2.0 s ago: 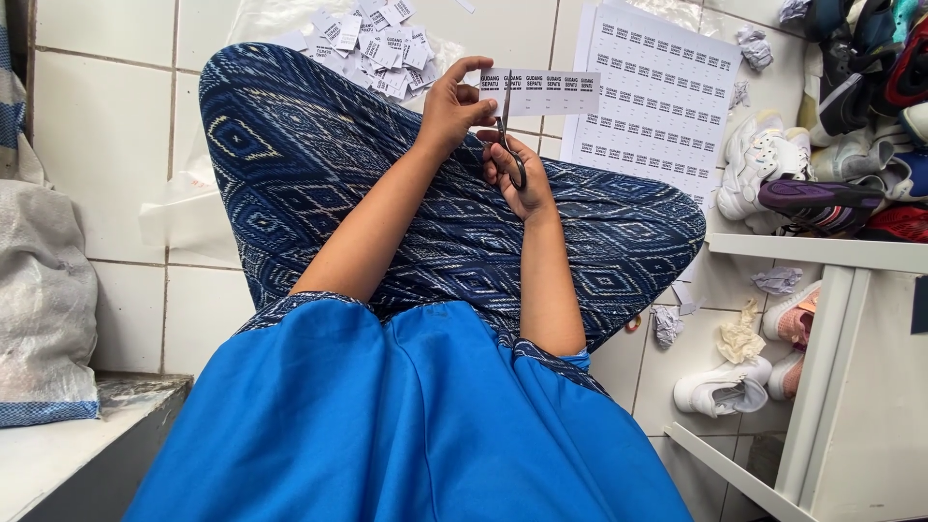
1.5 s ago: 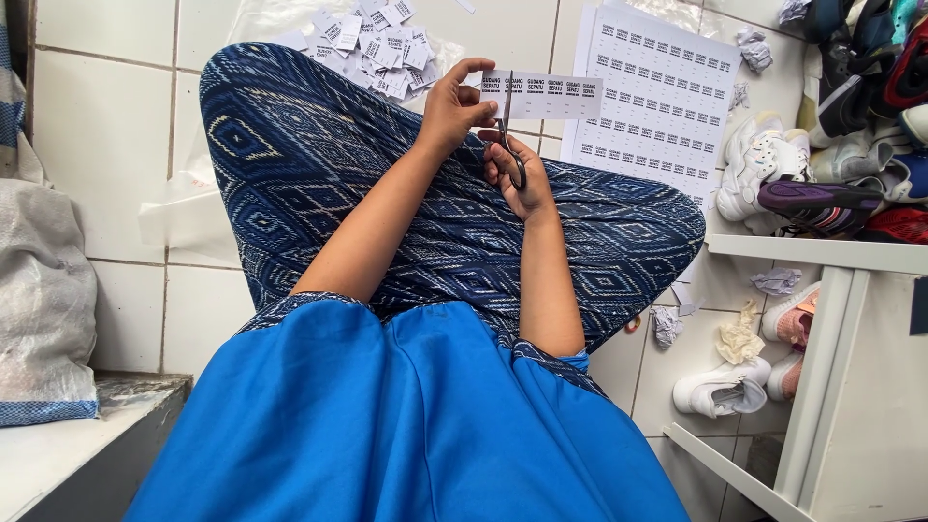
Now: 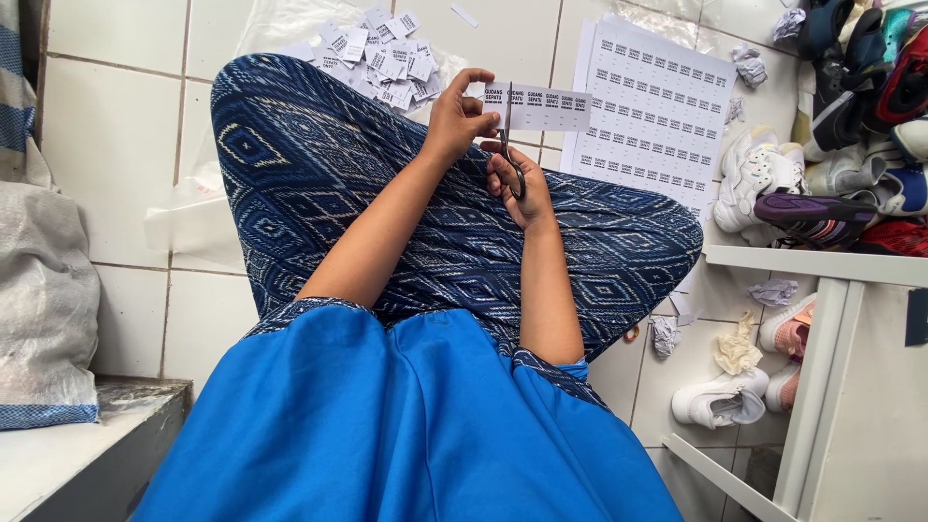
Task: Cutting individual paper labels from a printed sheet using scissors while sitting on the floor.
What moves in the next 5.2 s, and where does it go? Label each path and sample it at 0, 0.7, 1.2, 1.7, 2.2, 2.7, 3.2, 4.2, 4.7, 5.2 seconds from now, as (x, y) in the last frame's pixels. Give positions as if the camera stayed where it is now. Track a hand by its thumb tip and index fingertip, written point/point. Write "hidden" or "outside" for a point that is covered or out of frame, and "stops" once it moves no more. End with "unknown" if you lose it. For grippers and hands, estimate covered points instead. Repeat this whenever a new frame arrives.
left hand: (500, 115)/(495, 83) (499, 119)/(494, 85) (500, 118)/(494, 88) (500, 117)/(495, 87) (499, 117)/(495, 87) (499, 118)/(494, 88) (501, 120)/(497, 90) (502, 124)/(498, 95) stops

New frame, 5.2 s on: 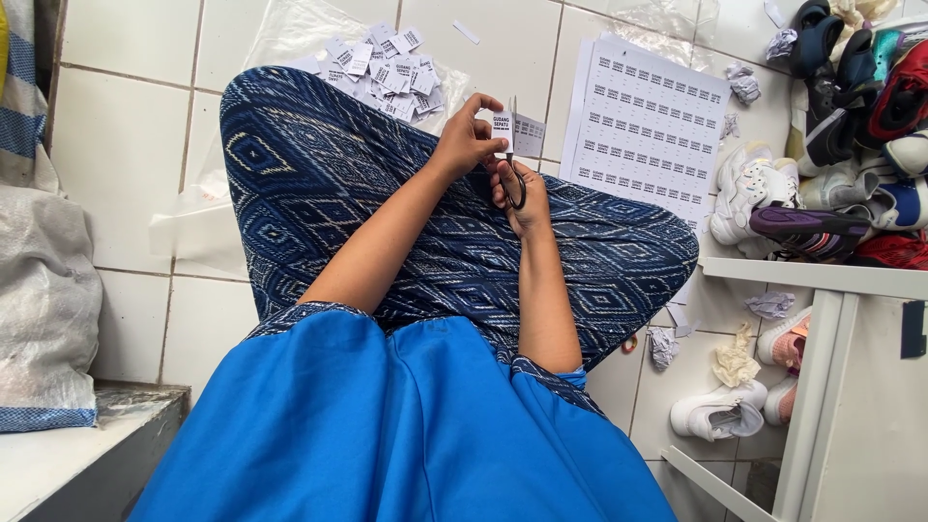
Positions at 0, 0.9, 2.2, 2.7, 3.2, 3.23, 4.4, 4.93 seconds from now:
strip of printed labels: (528, 136) (482, 135) (487, 133) (496, 132) (511, 108) (512, 103) (534, 95) (537, 114)
left hand: (507, 145)/(501, 115) (427, 115)/(414, 81) (458, 164)/(450, 145) (465, 143)/(469, 142) (474, 104)/(471, 82) (473, 101)/(469, 81) (486, 96)/(482, 81) (501, 117)/(492, 92)
right hand: (500, 160)/(489, 165) (512, 155)/(502, 155) (502, 159)/(496, 155) (497, 161)/(495, 155) (490, 172)/(490, 162) (489, 173)/(489, 163) (484, 173)/(484, 166) (495, 167)/(488, 155)

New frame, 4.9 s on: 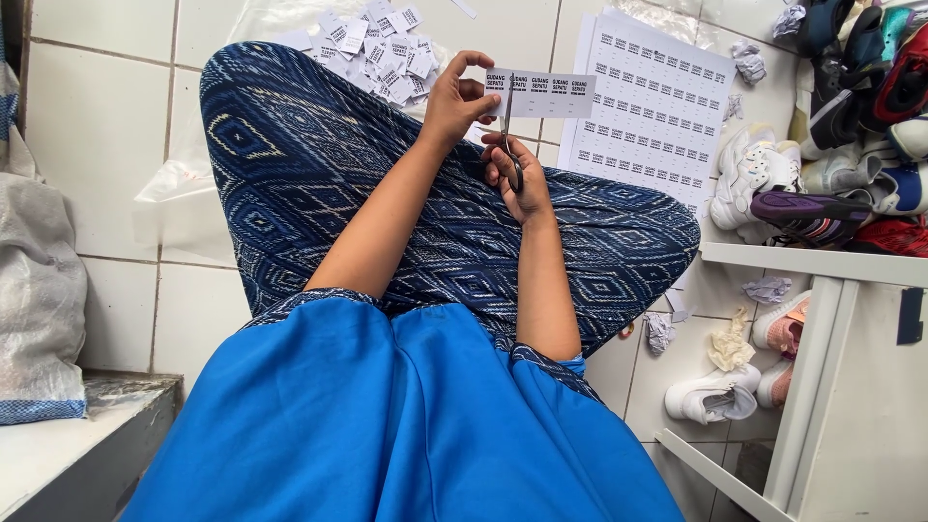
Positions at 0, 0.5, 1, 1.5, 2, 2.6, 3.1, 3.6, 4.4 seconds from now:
left hand: (500, 96)/(491, 70) (501, 101)/(494, 73) (496, 96)/(490, 74) (500, 98)/(494, 73) (499, 99)/(493, 73) (499, 99)/(493, 74) (499, 93)/(485, 99) (504, 101)/(488, 109) (505, 107)/(487, 115)

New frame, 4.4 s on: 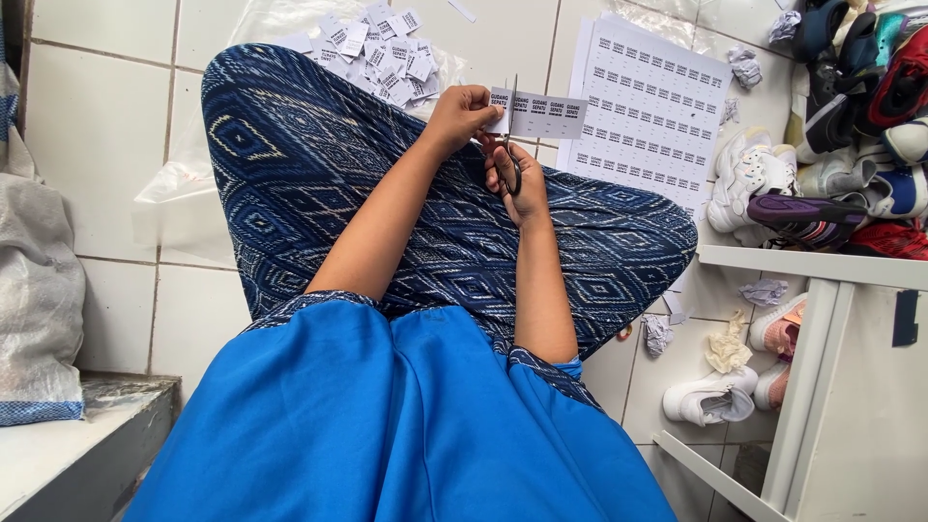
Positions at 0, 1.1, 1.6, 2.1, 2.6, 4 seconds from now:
strip of printed labels: (541, 115) (491, 129) (495, 129) (493, 135) (504, 100) (532, 97)
left hand: (504, 110)/(487, 118) (413, 79)/(375, 77) (471, 143)/(474, 140) (475, 150)/(482, 145) (477, 102)/(467, 89) (500, 101)/(496, 73)

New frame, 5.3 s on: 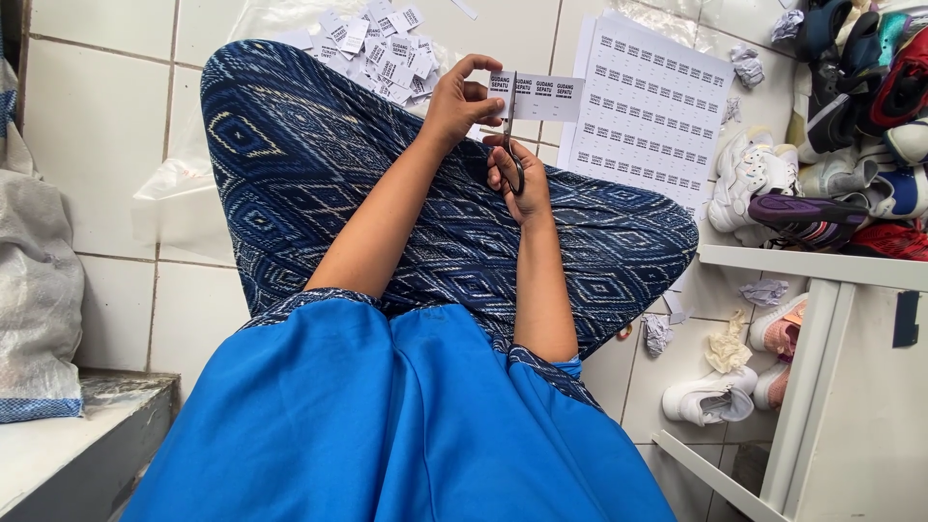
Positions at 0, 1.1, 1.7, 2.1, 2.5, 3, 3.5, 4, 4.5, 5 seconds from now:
strip of printed labels: (536, 97) (535, 103) (538, 111) (538, 113) (507, 113) (470, 112) (478, 113) (481, 115) (487, 87) (498, 73)
left hand: (506, 103)/(501, 72) (507, 109)/(504, 81) (508, 116)/(506, 87) (507, 117)/(504, 89) (496, 106)/(498, 79) (424, 95)/(385, 56) (465, 153)/(469, 144) (467, 147)/(462, 144) (466, 112)/(470, 112) (470, 81)/(473, 67)

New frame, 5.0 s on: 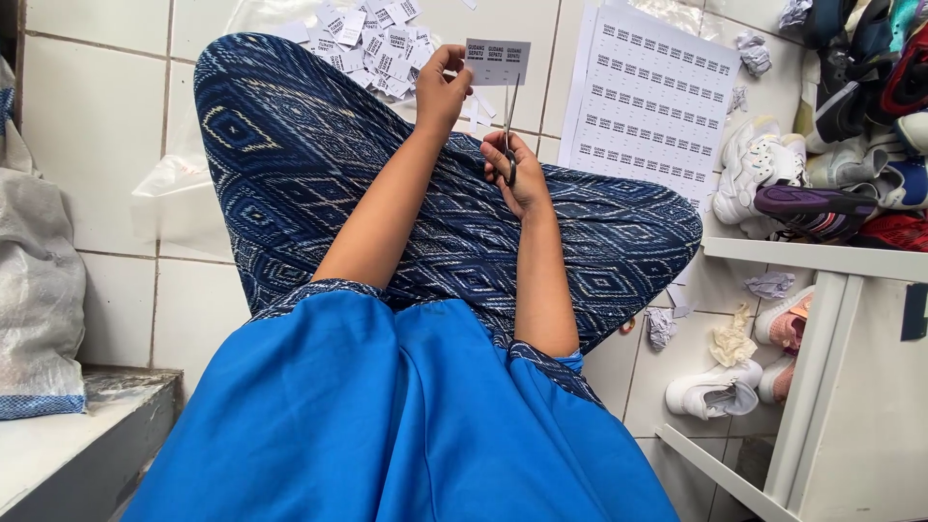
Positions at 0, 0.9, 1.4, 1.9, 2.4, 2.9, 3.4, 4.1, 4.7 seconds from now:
strip of printed labels: (496, 62) (478, 44) (519, 79) (522, 85) (524, 88) (523, 87) (522, 87) (518, 91) (520, 99)
left hand: (468, 71)/(472, 57) (450, 59)/(438, 20) (494, 81)/(489, 56) (501, 93)/(493, 63) (501, 96)/(494, 64) (502, 96)/(494, 64) (501, 96)/(494, 65) (499, 86)/(483, 95) (501, 92)/(484, 100)

